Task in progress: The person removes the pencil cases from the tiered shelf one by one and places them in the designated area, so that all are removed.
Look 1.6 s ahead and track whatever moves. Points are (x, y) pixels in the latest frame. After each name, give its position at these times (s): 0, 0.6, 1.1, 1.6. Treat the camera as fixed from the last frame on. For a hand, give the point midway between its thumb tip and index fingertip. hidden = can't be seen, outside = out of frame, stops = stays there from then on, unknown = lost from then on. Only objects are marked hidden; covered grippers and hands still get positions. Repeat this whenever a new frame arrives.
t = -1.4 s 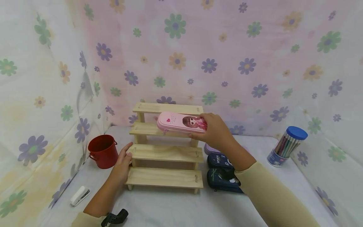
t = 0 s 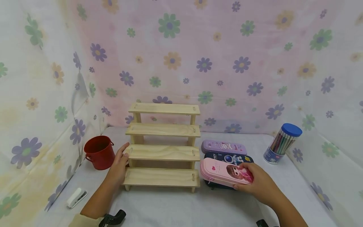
pink pencil case with cartoon girl: (226, 173) (233, 191) (232, 194) (231, 194)
right hand: (240, 177) (246, 195) (244, 198) (243, 196)

